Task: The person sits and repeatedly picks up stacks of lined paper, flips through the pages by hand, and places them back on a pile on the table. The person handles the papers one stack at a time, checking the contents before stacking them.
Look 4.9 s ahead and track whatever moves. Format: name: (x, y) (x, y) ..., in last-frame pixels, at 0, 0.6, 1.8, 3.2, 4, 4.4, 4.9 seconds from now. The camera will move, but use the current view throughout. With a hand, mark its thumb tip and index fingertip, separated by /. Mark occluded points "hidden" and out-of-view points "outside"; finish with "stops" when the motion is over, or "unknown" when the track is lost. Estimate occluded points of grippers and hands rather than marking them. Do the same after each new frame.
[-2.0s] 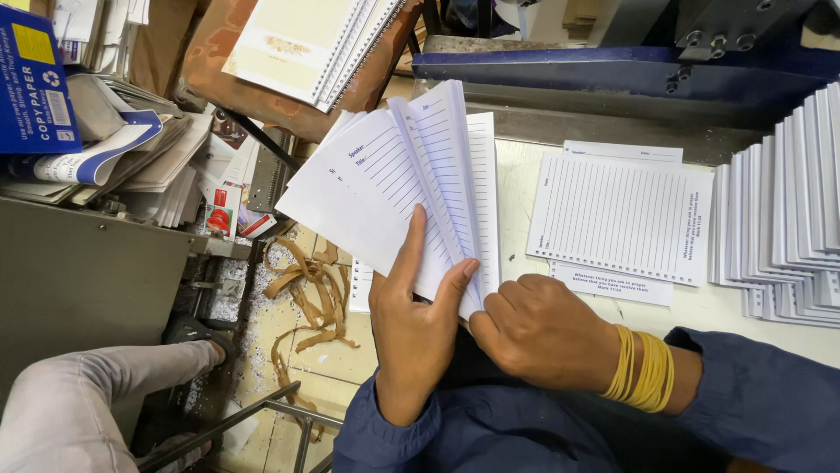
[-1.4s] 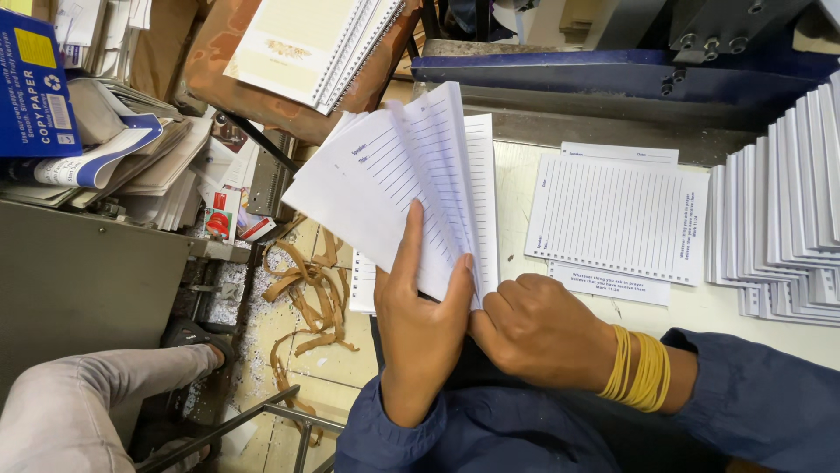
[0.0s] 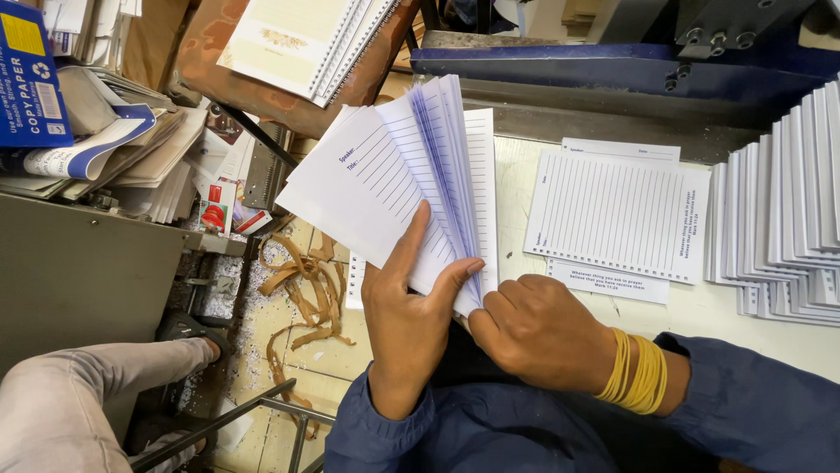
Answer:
stack of lined punched paper: (394, 192) (389, 193) (398, 189) (389, 204) (385, 225) (400, 231) (389, 237)
left hand: (476, 262)/(423, 205) (428, 265)/(408, 197) (479, 259)/(410, 196) (453, 257)/(362, 191) (318, 231)/(246, 167) (360, 262)/(339, 203) (353, 262)/(333, 208)
right hand: (478, 308)/(505, 335) (487, 306)/(510, 338) (482, 304)/(509, 333) (469, 245)/(461, 207) (484, 232)/(448, 197) (477, 243)/(474, 178) (482, 240)/(466, 192)

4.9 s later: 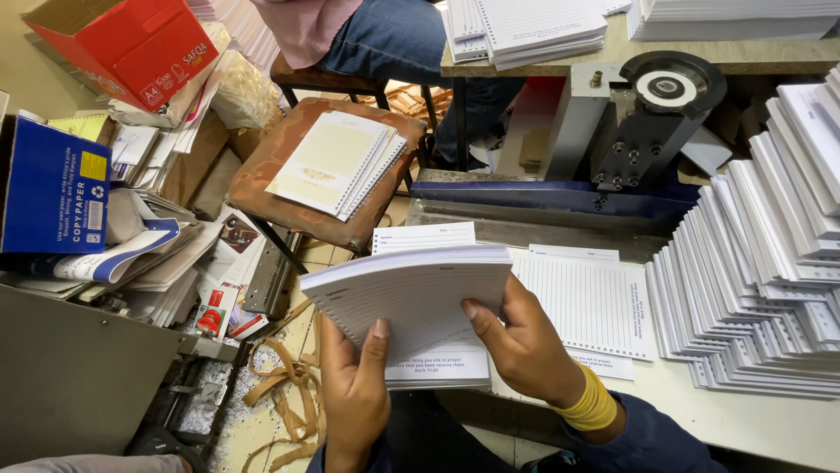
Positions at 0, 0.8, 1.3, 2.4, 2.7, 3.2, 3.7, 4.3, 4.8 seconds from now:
stack of lined punched paper: (411, 297) (432, 298) (608, 342) (582, 301) stops
stack of lined punched paper: (427, 236) (427, 236) (427, 236) (427, 236) (427, 236) (427, 236) (427, 236) (427, 304) (427, 304)
left hand: (380, 323)/(365, 287) (407, 353)/(401, 333) (572, 403)/(569, 356) (550, 333)/(531, 303) (554, 331)/(530, 305) (554, 360)/(529, 324) (519, 394)/(534, 371) (386, 352)/(373, 318) (391, 357)/(380, 320)
right hand: (470, 306)/(457, 276) (489, 330)/(482, 311) (675, 394)/(674, 365) (639, 347)/(638, 321) (640, 341)/(641, 319) (639, 344)/(639, 326) (532, 345)/(529, 365) (457, 380)/(493, 322) (457, 369)/(492, 322)

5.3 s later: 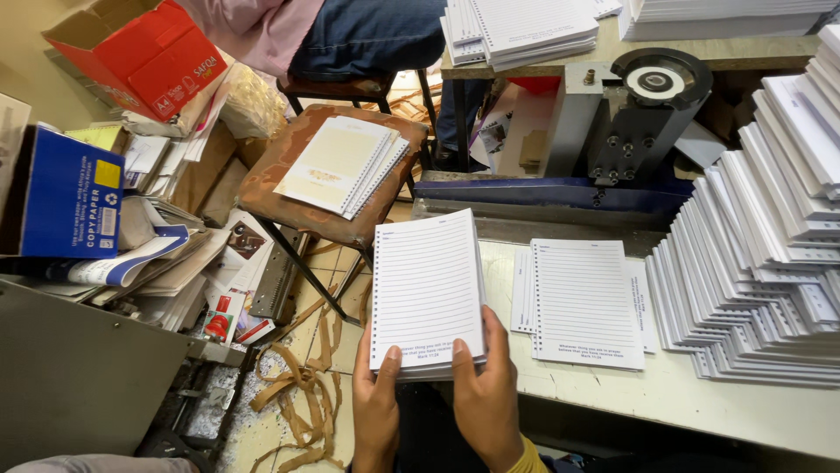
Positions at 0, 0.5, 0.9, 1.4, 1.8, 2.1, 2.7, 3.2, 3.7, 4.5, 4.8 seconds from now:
stack of lined punched paper: (427, 289) (435, 322) (419, 368) (500, 429) (618, 385) (634, 387) (642, 390) (630, 402) (625, 402) (640, 417) (612, 404)
left hand: (394, 347)/(381, 315) (381, 415)/(402, 384) (388, 412)/(375, 386) (435, 461)/(418, 429) (564, 395)/(572, 363) (575, 394)/(584, 368) (592, 391)/(591, 365) (577, 400)/(581, 374) (548, 399)/(566, 374) (538, 418)/(572, 392) (561, 439)/(546, 392)
right hand: (460, 342)/(484, 307) (482, 380)/(495, 338) (475, 431)/(475, 402) (670, 443)/(567, 400) (688, 415)/(702, 394) (680, 408)/(671, 394) (694, 418)/(707, 377) (680, 426)/(686, 391) (676, 421)/(671, 389) (685, 432)/(676, 414) (679, 411)/(684, 369)

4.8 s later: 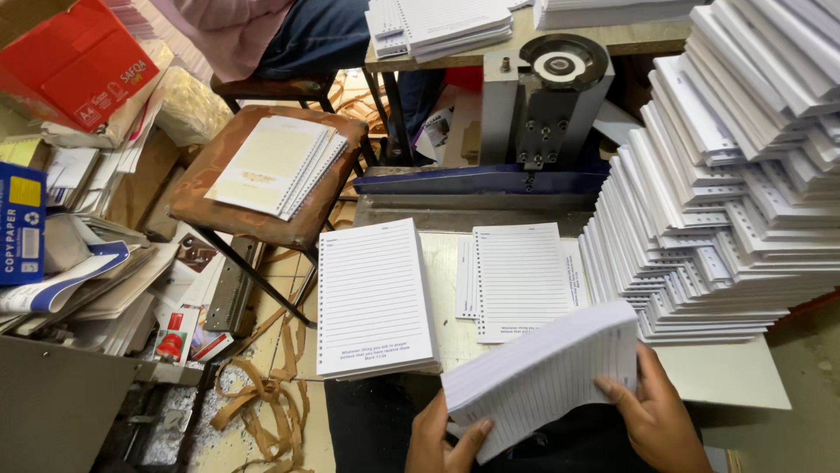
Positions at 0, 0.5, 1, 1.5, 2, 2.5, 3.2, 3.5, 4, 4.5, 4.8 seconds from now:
stack of lined punched paper: (545, 378) (370, 307) (366, 303) (362, 298) (361, 294) (361, 295) (356, 292) (356, 292) (355, 291) (356, 290) (350, 282)
left hand: (490, 417)/(479, 373) (384, 381)/(363, 358) (352, 375)/(379, 360) (348, 356)/(367, 362) (376, 300)/(381, 307) (374, 298)/(373, 305) (397, 312)/(366, 301) (401, 312)/(370, 306) (399, 314)/(370, 313) (398, 313)/(361, 316) (375, 312)/(381, 308)
right hand: (601, 377)/(607, 338) (345, 217)/(377, 233) (331, 222)/(353, 234) (416, 336)/(460, 362) (408, 353)/(438, 372) (412, 360)/(452, 372) (407, 361)/(429, 372) (405, 364)/(432, 374) stops

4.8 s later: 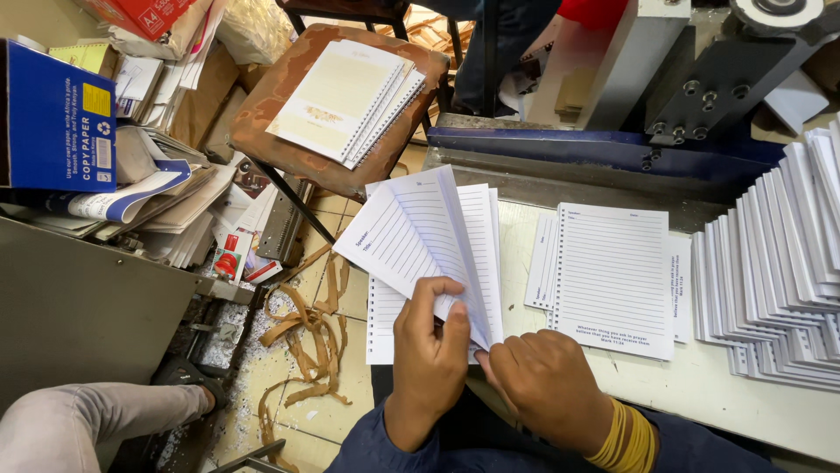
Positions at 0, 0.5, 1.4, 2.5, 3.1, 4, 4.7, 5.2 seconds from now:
left hand: (457, 304)/(461, 296) (486, 304)/(454, 300) (472, 302)/(397, 238) (445, 314)/(440, 251) (484, 310)/(434, 251) (465, 305)/(398, 249) (481, 306)/(440, 250) (447, 310)/(433, 251)

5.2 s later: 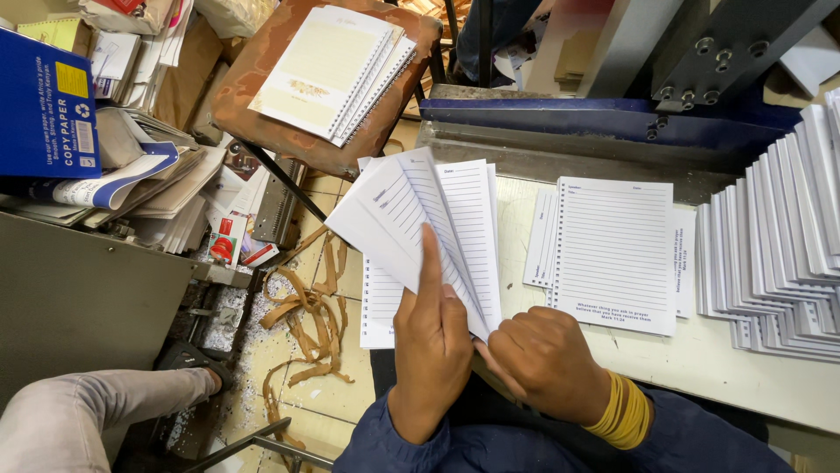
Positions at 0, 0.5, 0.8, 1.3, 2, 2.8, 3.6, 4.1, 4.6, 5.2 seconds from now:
left hand: (439, 294)/(424, 232) (483, 295)/(426, 234) (481, 295)/(426, 234) (441, 291)/(418, 227) (426, 278)/(425, 243) (480, 286)/(433, 228) (450, 288)/(377, 208) (492, 289)/(430, 229) (481, 290)/(427, 229) (485, 284)/(436, 231)
right hand: (476, 340)/(516, 363) (477, 341)/(515, 361) (477, 341)/(515, 361) (493, 347)/(533, 364) (475, 338)/(504, 363) (476, 338)/(504, 363) (491, 339)/(508, 366) (494, 340)/(505, 365) (480, 339)/(507, 365) (480, 342)/(507, 364)

